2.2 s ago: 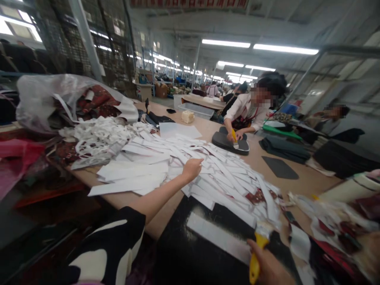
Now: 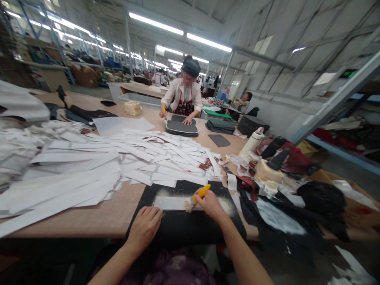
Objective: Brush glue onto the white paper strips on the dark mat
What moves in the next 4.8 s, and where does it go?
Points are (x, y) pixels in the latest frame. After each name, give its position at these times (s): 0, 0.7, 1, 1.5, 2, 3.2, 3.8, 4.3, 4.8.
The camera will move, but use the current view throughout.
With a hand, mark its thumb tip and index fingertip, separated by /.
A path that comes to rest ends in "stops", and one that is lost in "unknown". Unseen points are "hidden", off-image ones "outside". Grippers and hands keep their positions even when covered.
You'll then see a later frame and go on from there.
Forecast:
yellow-handled glue brush: (199, 196) (170, 185) (157, 180) (111, 174) (117, 168) (110, 190) (203, 196) (225, 198) (223, 198)
white paper strip: hidden hidden hidden hidden hidden hidden (177, 190) (194, 204) (192, 204)
left hand: (160, 216)/(165, 212) (125, 197)/(125, 194) (111, 189)/(109, 188) (105, 190)/(110, 191) (105, 190)/(111, 191) unknown

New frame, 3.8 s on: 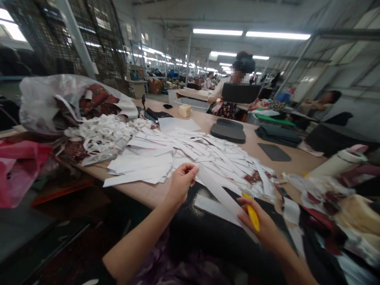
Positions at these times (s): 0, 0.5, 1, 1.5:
yellow-handled glue brush: (251, 212) (277, 226) (274, 225) (275, 228)
white paper strip: (223, 196) (234, 216) (232, 215) (229, 214)
left hand: (199, 168)/(195, 169) (197, 200)/(197, 201) stops
right hand: (240, 213)/(239, 202) (266, 227)/(265, 220) (266, 226)/(264, 219) (271, 231)/(266, 219)

